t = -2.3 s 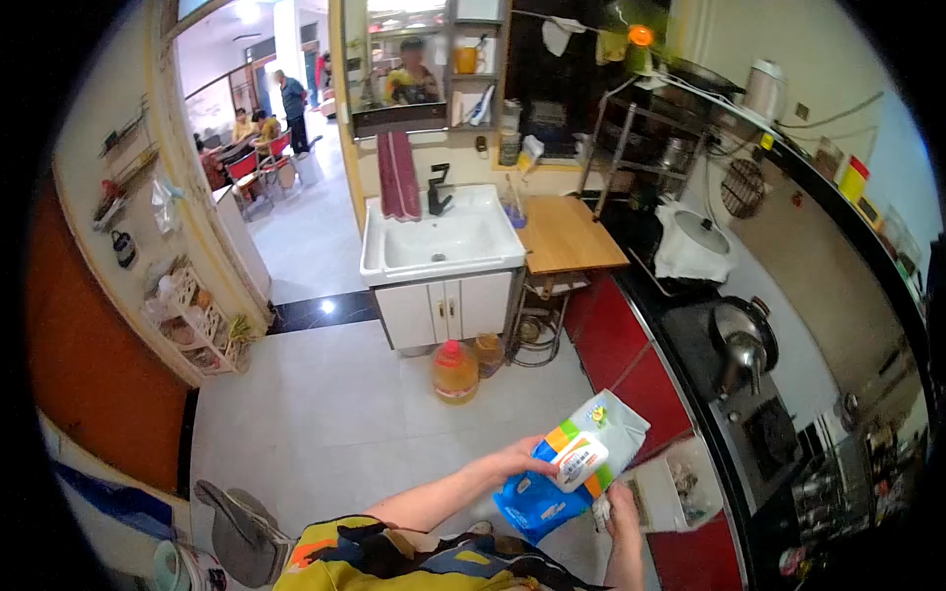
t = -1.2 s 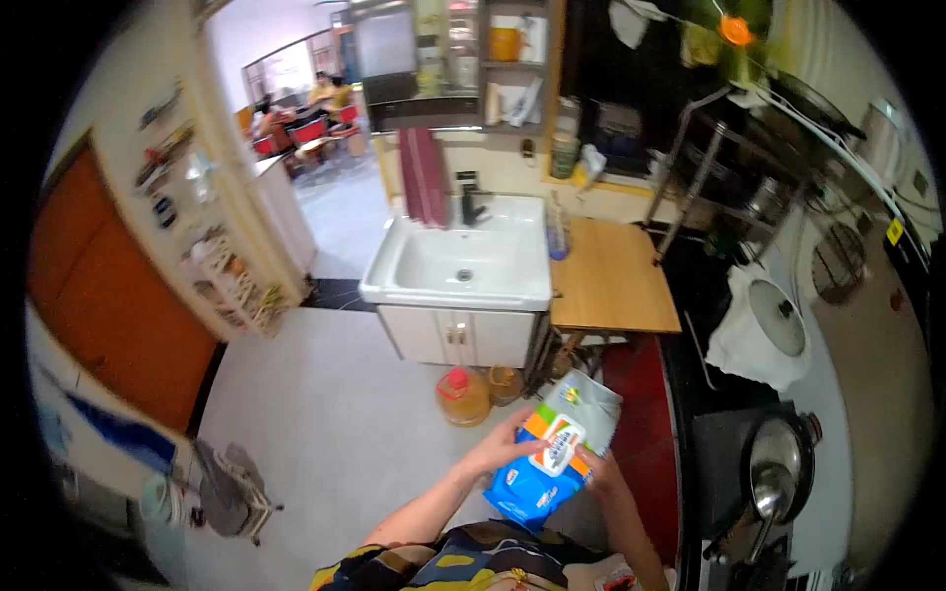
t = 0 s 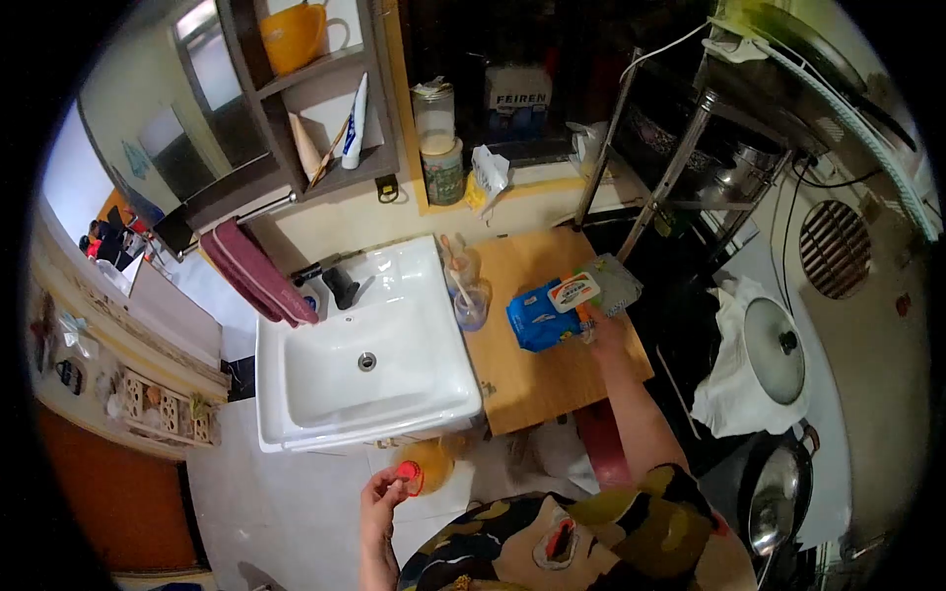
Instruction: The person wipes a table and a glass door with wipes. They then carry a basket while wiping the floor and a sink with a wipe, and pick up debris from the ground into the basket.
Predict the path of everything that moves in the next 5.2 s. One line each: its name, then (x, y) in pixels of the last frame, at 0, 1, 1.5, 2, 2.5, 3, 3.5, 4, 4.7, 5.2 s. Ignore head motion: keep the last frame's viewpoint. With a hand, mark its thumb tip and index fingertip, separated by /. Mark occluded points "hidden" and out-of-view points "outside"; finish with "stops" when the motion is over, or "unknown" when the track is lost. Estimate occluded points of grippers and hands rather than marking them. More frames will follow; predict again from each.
blue wet wipes pack: (572, 303) (530, 160) (521, 166) stops
white and yellow cornstarch bag: (486, 177) (486, 177) (486, 177) (485, 259) (496, 238) (531, 238) (521, 222) (485, 154) (472, 166) (444, 192)
white wipe: (587, 335) (554, 237) (540, 201) (532, 223) (524, 247) hidden hidden hidden hidden (506, 234)
left hand: (398, 482)/(396, 470) (430, 455)/(422, 449) (431, 454)/(422, 446) (435, 456)/(427, 451) (440, 444)/(431, 440) (450, 415)/(444, 411) (452, 422)/(442, 415) (446, 436)/(438, 430) (508, 231)/(446, 203) (433, 218)/(442, 212)
right hand: (590, 303)/(589, 301) (556, 161)/(545, 159) (536, 178)/(527, 188) (493, 265)/(501, 276) (510, 234)/(511, 238) (550, 221)/(545, 234) (530, 212)/(531, 215) (487, 121)/(491, 130) (476, 148)/(474, 152) (509, 203)/(507, 204)

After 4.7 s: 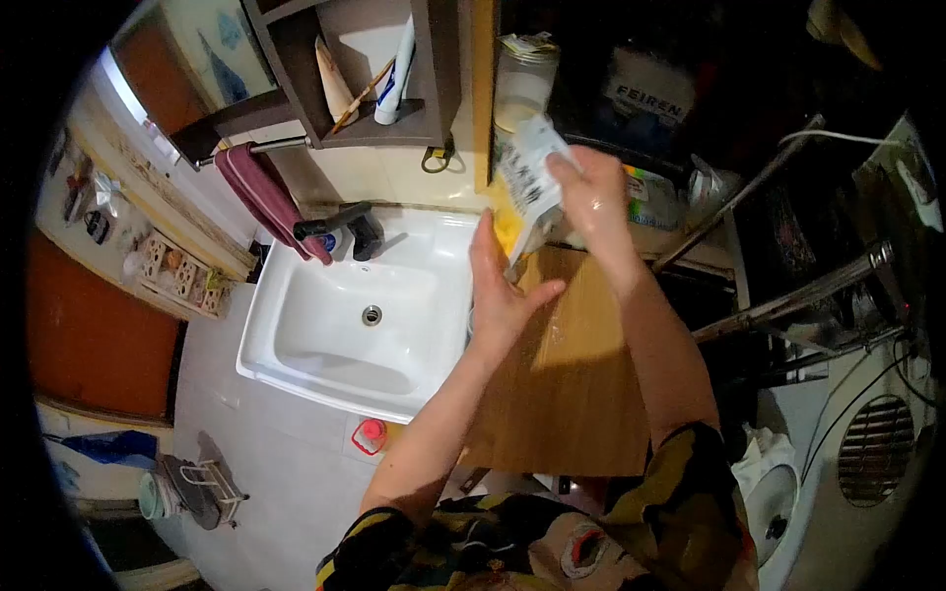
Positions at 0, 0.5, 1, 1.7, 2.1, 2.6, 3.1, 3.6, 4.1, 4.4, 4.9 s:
blue wet wipes pack: (647, 197) (647, 197) (647, 197) (647, 197) (647, 197) (625, 188) (633, 190) (631, 192) stops
white and yellow cornstarch bag: (529, 189) (469, 212) (460, 240) (541, 294) (535, 308) (532, 178) (570, 133) (556, 156) (558, 167) stops
white wipe: hidden (544, 294) (544, 360) (615, 340) (586, 312) hidden hidden hidden (665, 167) (662, 162) (593, 149)
left hand: (552, 283)/(483, 216) (438, 253)/(464, 238) (398, 279)/(447, 274) (491, 304)/(515, 298) (499, 319)/(517, 322) (515, 209)/(516, 192) (565, 165)/(562, 137) (565, 196)/(543, 186) (545, 276)/(529, 261) (469, 370)/(460, 359) (479, 365)/(472, 349)
right hand: (550, 158)/(548, 161) (565, 257)/(564, 251) (529, 350)/(525, 352) (600, 314)/(584, 290) (580, 286)/(571, 284) (602, 209)/(600, 186) (609, 208)/(610, 189) (606, 211)/(610, 191) (656, 172)/(668, 166) (658, 169)/(669, 172) (604, 149)/(603, 152)

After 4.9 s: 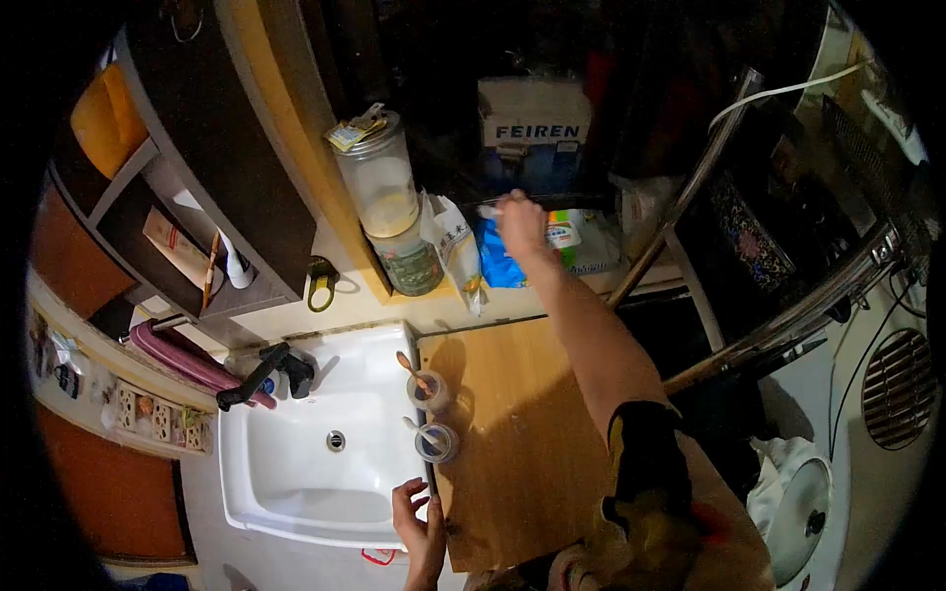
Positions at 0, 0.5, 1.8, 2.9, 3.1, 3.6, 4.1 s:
white wipe: (492, 211) (554, 190) (504, 409) (464, 541) (528, 537) (678, 401) (661, 423)
left hand: (434, 500)/(422, 486) (410, 525)/(400, 511) (395, 579)/(387, 564) outside/(378, 578) outside/(378, 579) outside/(404, 579) outside/(418, 587)
right hand: (505, 207)/(505, 210) (556, 198)/(562, 190) (513, 417)/(504, 408) (484, 553)/(475, 540) (533, 542)/(528, 533) (687, 405)/(685, 403) (669, 423)/(666, 415)

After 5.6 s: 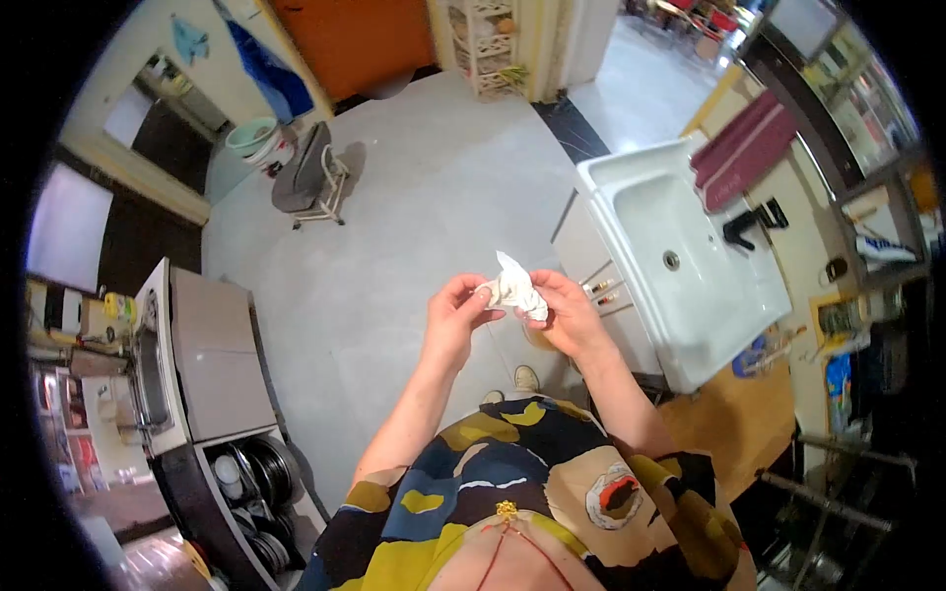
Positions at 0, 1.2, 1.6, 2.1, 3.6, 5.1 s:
white wipe: (514, 290) (169, 319) (150, 320) (162, 364) (197, 454) (124, 379)
left hand: (485, 289)/(490, 285) (169, 336)/(171, 333) (144, 341)/(146, 338) (182, 442)/(183, 443) (293, 561)/(298, 574) (124, 399)/(126, 396)
right hand: (539, 287)/(524, 279) (177, 317)/(175, 312) (159, 313)/(159, 311) (157, 352)/(159, 357) (180, 444)/(182, 447) (121, 358)/(121, 361)

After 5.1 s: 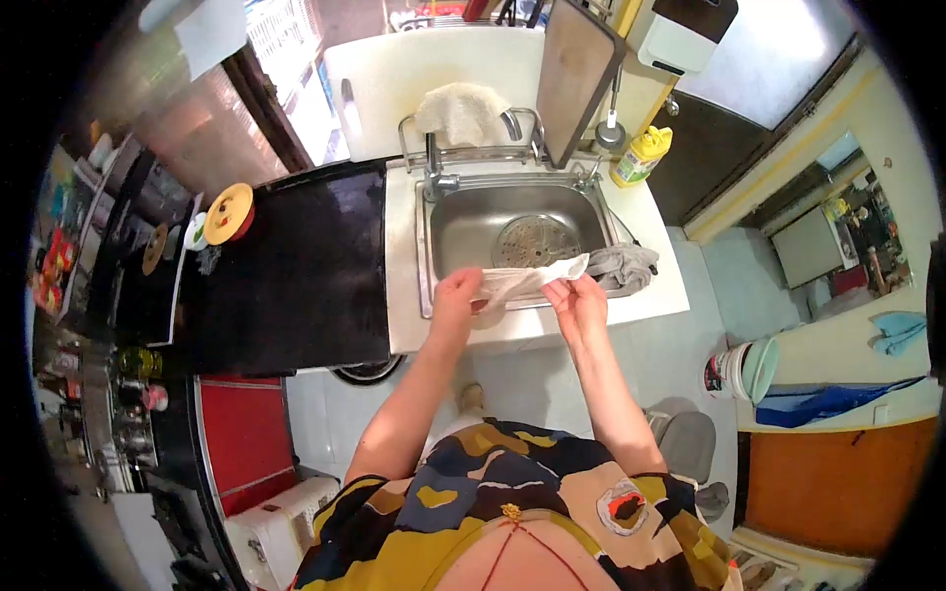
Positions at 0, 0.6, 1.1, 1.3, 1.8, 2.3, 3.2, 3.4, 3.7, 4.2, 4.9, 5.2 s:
white wipe: (525, 281) (507, 225) (502, 202) (506, 201) (520, 200) (521, 197) (522, 220) hidden hidden hidden hidden hidden
left hand: (477, 271)/(485, 273) (470, 206)/(478, 210) (449, 190)/(453, 190) (450, 184)/(451, 184) (474, 172)/(465, 166) (506, 175)/(505, 177) (507, 196)/(497, 184) (556, 221)/(542, 193) (529, 195)/(516, 182) (526, 196)/(514, 183) (527, 188)/(520, 172) (486, 191)/(477, 192)
right hand: (572, 276)/(567, 268) (558, 197)/(509, 204) (537, 194)/(526, 187) (541, 190)/(530, 187) (544, 183)/(532, 182) (536, 180)/(523, 184) (519, 206)/(504, 207) (534, 196)/(517, 197) (531, 183)/(513, 193) (542, 172)/(519, 176) (522, 183)/(507, 185) (520, 195)/(512, 193)

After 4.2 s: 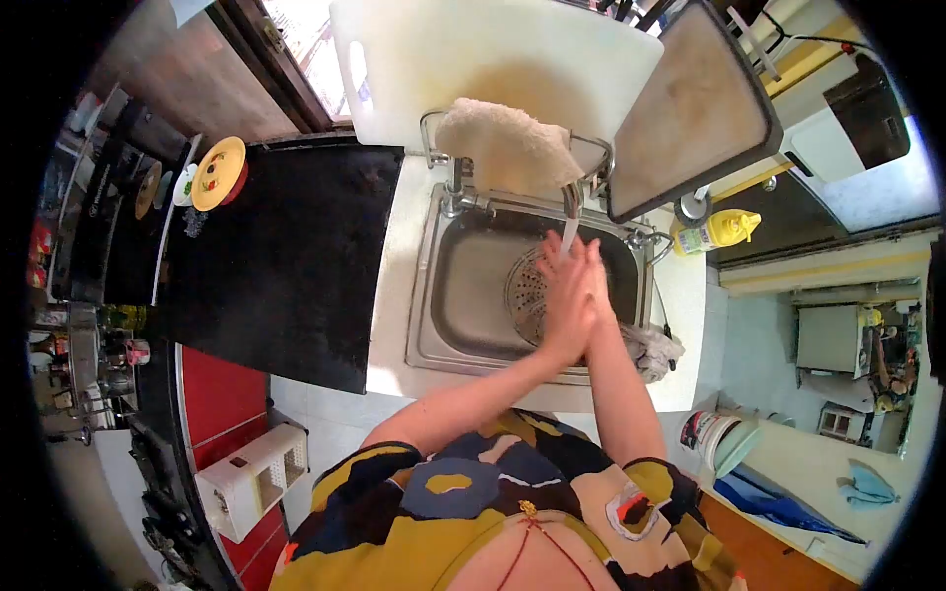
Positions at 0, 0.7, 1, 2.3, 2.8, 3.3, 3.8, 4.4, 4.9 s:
gray cleaning rag: (653, 350) (653, 350) (653, 350) (653, 350) (653, 350) (657, 355) (639, 369) (659, 343) (666, 339)
black-handled knife: (664, 316) (664, 316) (664, 316) (664, 316) (664, 316) (664, 316) (671, 307) (683, 269) (683, 269)
left hand: (562, 265)/(553, 239) (567, 263)/(565, 234) (515, 244)/(503, 238) (533, 324)/(535, 309) (629, 340)/(627, 342) (660, 380)/(669, 356) (652, 394)/(657, 372) (688, 360)/(682, 340) (695, 347)/(683, 328)
right hand: (593, 242)/(563, 232) (563, 247)/(544, 240) (556, 259)/(547, 252) (577, 385)/(592, 353) (679, 424)/(689, 411) (695, 371)/(694, 361) (673, 335)/(674, 331) (705, 257)/(716, 245) (703, 233)/(710, 225)

